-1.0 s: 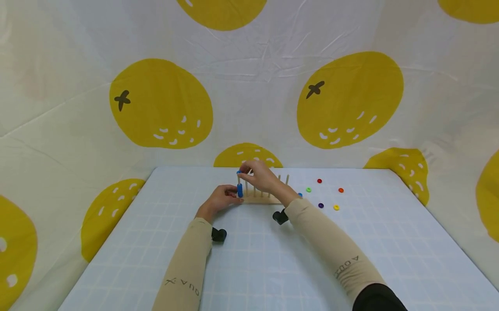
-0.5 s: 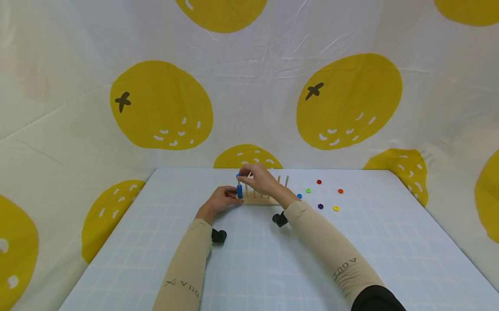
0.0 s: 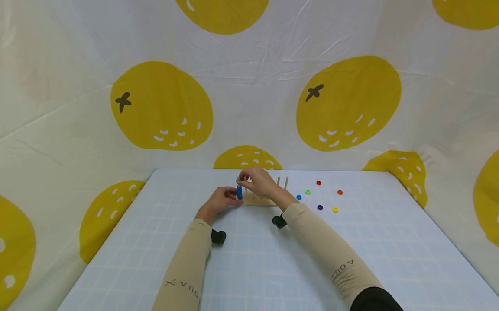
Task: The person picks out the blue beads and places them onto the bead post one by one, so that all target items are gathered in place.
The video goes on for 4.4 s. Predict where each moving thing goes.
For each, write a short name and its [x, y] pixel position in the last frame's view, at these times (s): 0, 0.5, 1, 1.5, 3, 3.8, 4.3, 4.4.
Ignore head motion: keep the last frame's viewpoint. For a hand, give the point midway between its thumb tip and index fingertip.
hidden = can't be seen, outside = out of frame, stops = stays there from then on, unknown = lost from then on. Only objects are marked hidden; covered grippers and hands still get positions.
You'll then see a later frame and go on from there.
right hand: [236, 183] [237, 183] [246, 178] [271, 179] [300, 196] [300, 200] stops

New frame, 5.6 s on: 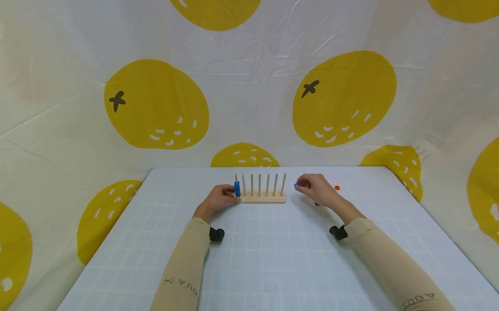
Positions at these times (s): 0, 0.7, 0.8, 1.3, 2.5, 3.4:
blue ring bead: [296, 185] [287, 179] [282, 178] [268, 177] [240, 173] [236, 174]
right hand: [296, 189] [286, 184] [282, 183] [267, 181] [238, 176] [234, 177]

